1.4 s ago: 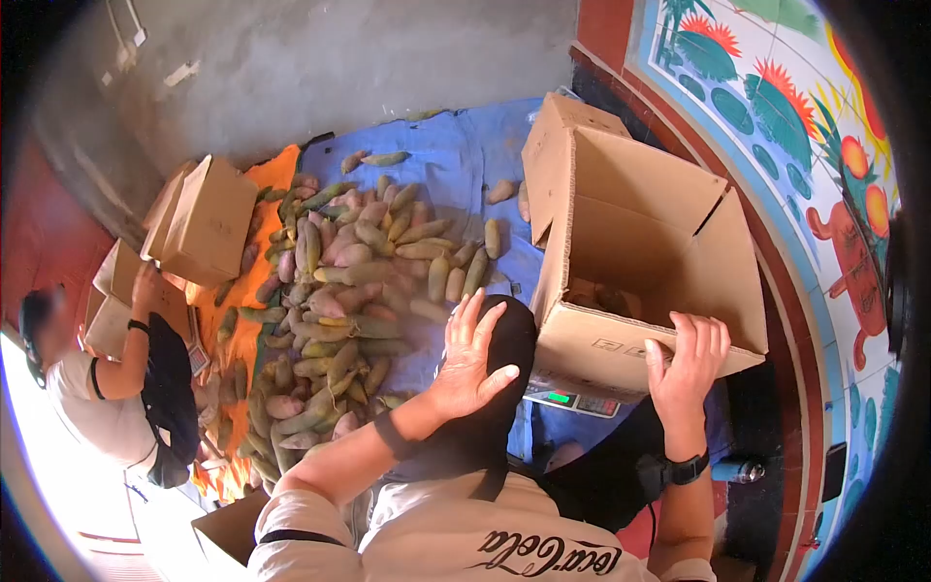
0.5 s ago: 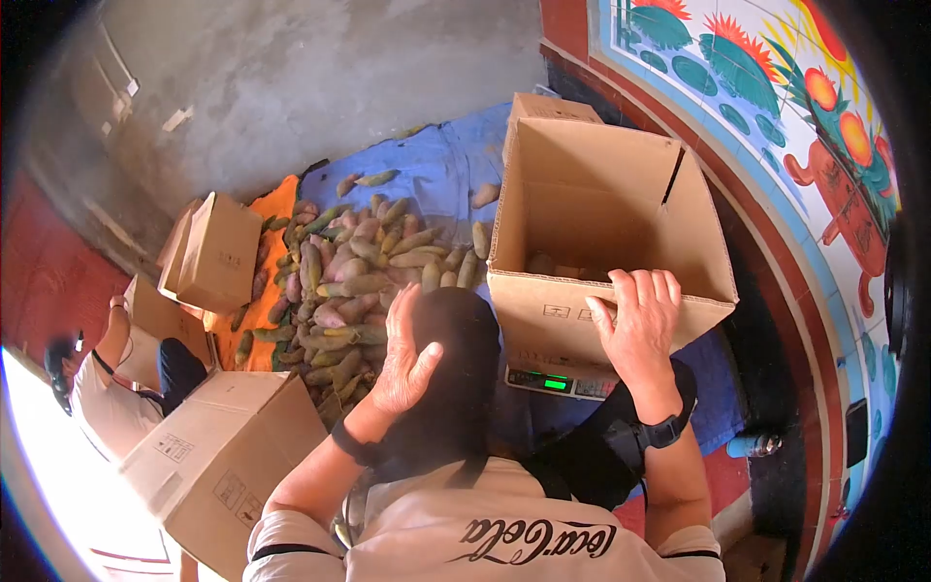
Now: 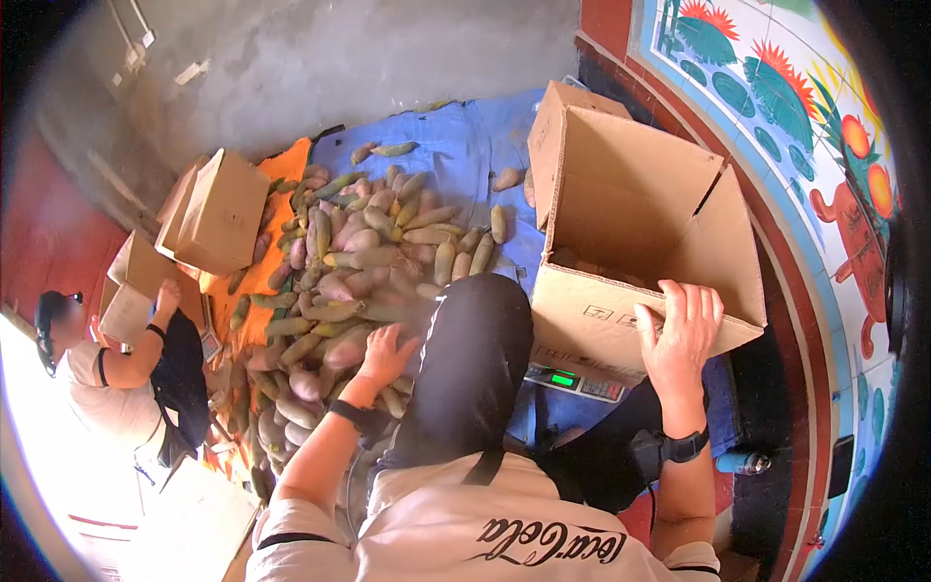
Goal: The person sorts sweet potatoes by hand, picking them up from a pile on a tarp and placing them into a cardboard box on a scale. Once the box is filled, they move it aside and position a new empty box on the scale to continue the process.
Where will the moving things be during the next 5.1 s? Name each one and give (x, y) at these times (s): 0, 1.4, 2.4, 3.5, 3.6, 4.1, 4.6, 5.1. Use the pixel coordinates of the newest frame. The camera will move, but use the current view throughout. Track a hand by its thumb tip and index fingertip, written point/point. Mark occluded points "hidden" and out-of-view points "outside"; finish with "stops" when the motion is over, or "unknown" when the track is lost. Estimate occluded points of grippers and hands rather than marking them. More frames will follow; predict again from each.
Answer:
large open cardboard box: (640, 247) (611, 244) (628, 256) stops
left hand: (412, 339)/(402, 323) (412, 402)/(405, 398) (410, 392)/(402, 387) (404, 427)/(406, 412) (400, 423)/(403, 410) (391, 406)/(385, 394) (384, 386)/(381, 382) (359, 356)/(336, 337)
right hand: (644, 308)/(667, 284) (652, 307)/(672, 276) (666, 379)/(670, 363) stops

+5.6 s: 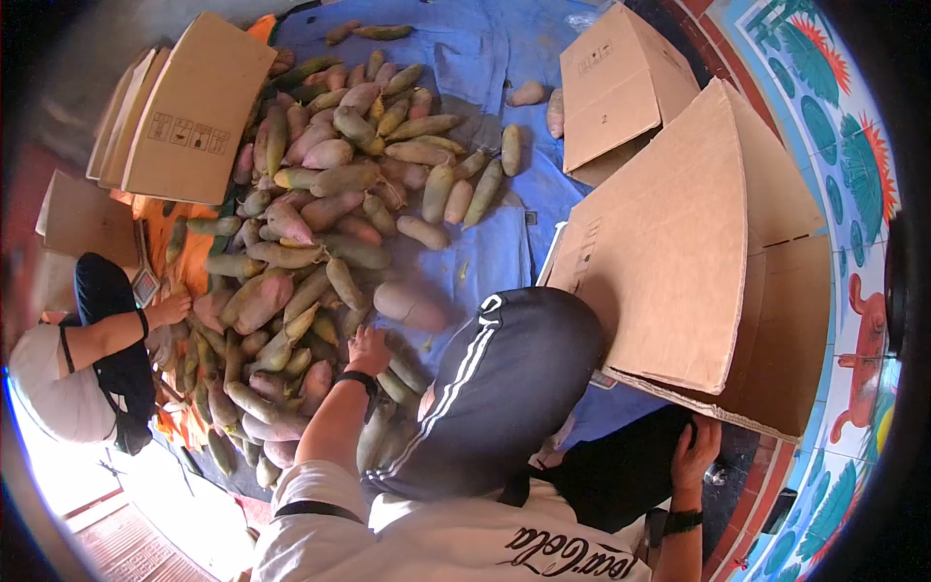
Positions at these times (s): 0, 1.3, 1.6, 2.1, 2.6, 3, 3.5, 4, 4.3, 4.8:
large pink sweet potato: (412, 306) (412, 306) (412, 306) (412, 306) (412, 306) (415, 313) (411, 326) (415, 332) (404, 345) (390, 355)
long green sweet potato: (403, 361) (405, 378) (358, 342) (331, 334) (315, 336) stops
left hand: (383, 352)/(381, 330) (387, 402)/(379, 384) (349, 362)/(334, 337) (313, 341)/(309, 322) (381, 318)/(382, 301) (396, 312)/(402, 290) (395, 341)/(389, 312) (417, 356)/(391, 320) (412, 361)/(386, 345) (391, 372)/(373, 344)

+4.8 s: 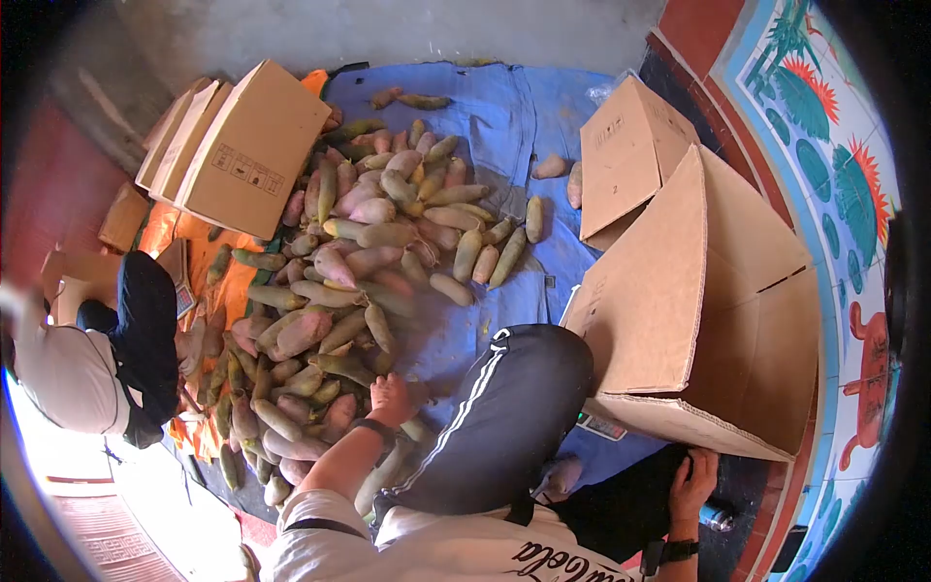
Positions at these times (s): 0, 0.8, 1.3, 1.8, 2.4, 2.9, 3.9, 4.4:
large open cardboard box: (691, 313) (691, 313) (691, 313) (691, 313) (691, 313) (691, 313) (716, 314) (708, 318)
large pink sweet potato: (413, 394) (422, 390) (428, 391) (428, 395) (435, 322) (698, 507) (777, 404) (753, 408)
left hand: (412, 409)/(399, 382) (421, 403)/(412, 381) (418, 392)/(414, 381) (420, 412)/(399, 385) (431, 398)/(381, 334) (624, 547)/(667, 564) (659, 423)/(695, 399) (651, 422)/(691, 406)
right hand: (690, 462)/(693, 452) (688, 463)/(693, 454) (689, 463)/(694, 454) (691, 464)/(696, 457) (699, 491)/(709, 482) (767, 533)/(789, 467) (786, 426)/(813, 400) (763, 432)/(782, 399)

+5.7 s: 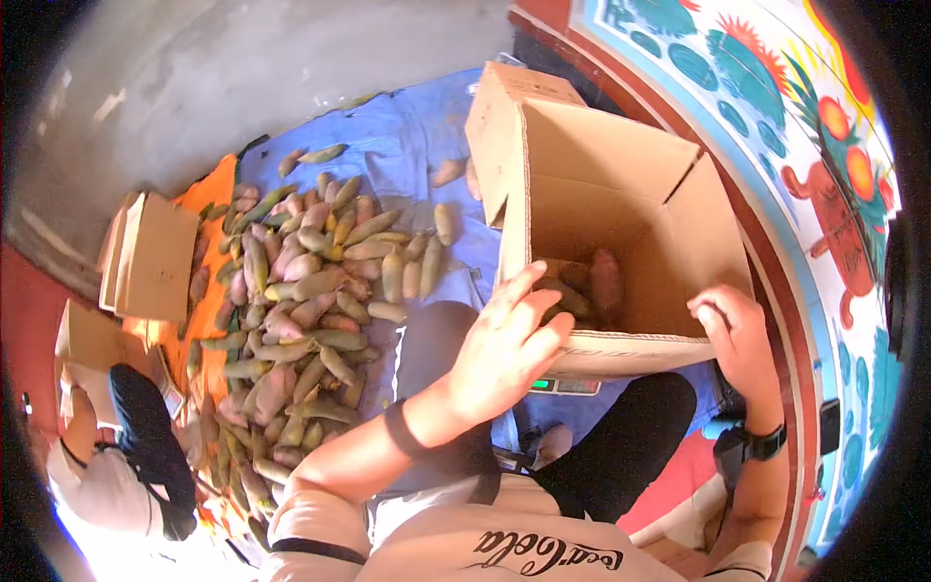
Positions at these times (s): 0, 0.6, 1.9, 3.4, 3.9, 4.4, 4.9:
large open cardboard box: (618, 247) (599, 256) (584, 254) stops
left hand: (549, 350)/(566, 321) (529, 361)/(542, 310) (314, 419)/(293, 408) (322, 433)/(308, 424) (321, 435)/(306, 422) (313, 429)/(312, 431) (321, 428)/(317, 430)

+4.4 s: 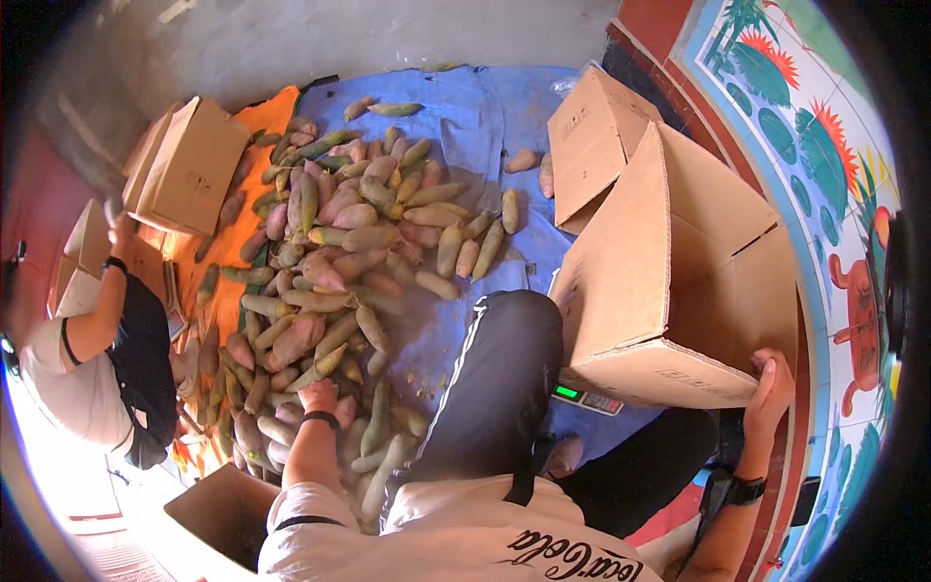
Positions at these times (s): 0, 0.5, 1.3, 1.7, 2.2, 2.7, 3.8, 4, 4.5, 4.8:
large open cardboard box: (673, 279) (677, 279) (714, 298) (716, 302) (704, 295) (690, 294) (691, 291) (692, 293) (679, 286) (671, 286)
yellow-green sweet potato: (329, 393) (328, 385) (529, 223) (821, 287) hidden hidden hidden hidden hidden hidden
pinkish-brown sweet potato: hidden hidden hidden hidden (313, 473) (313, 473) (313, 473) (313, 473) (313, 473) (286, 445)
left hand: (328, 389)/(326, 390) (334, 388)/(328, 389) (459, 217)/(468, 229) (799, 326)/(791, 329) (726, 360)/(732, 352) (477, 302)/(479, 293) (436, 334)/(433, 335) (418, 338)/(416, 339) (354, 372)/(344, 364) (343, 395)/(327, 376)

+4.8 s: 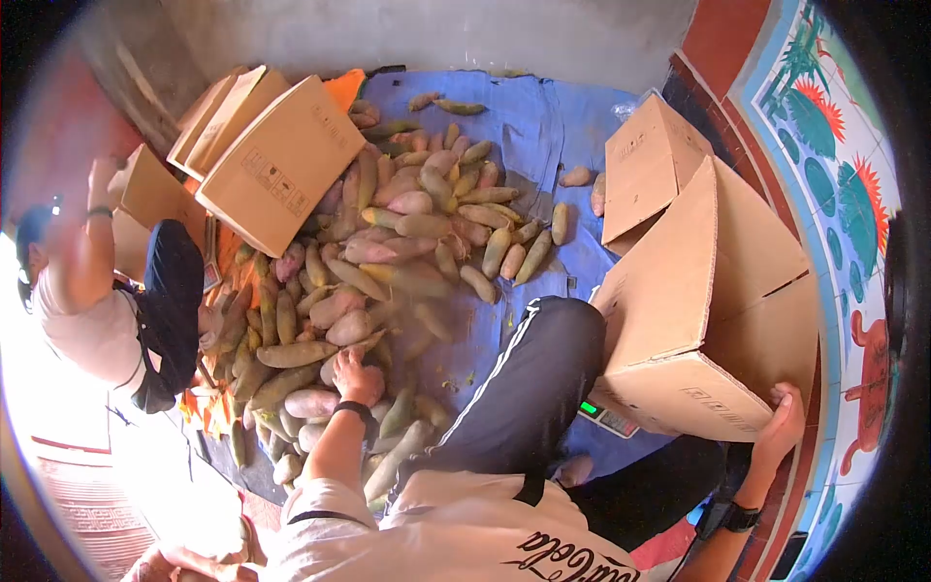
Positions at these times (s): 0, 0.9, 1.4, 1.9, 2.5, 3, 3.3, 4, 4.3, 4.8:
large open cardboard box: (706, 313) (705, 305) (709, 306) (718, 313) (729, 322) (720, 319) (717, 315) (712, 307) stops
pinkish-brown sweet potato: (364, 381) (368, 287) (418, 297) (531, 244) hidden hidden hidden hidden hidden hidden
left hand: (372, 373)/(359, 352) (366, 340)/(364, 321) (368, 345)/(356, 315) (526, 288)/(507, 217) (733, 361)/(761, 326) (489, 332)/(492, 311) (402, 388)/(394, 372) (374, 396)/(371, 368) (387, 392)/(387, 376) (394, 400)/(392, 373)

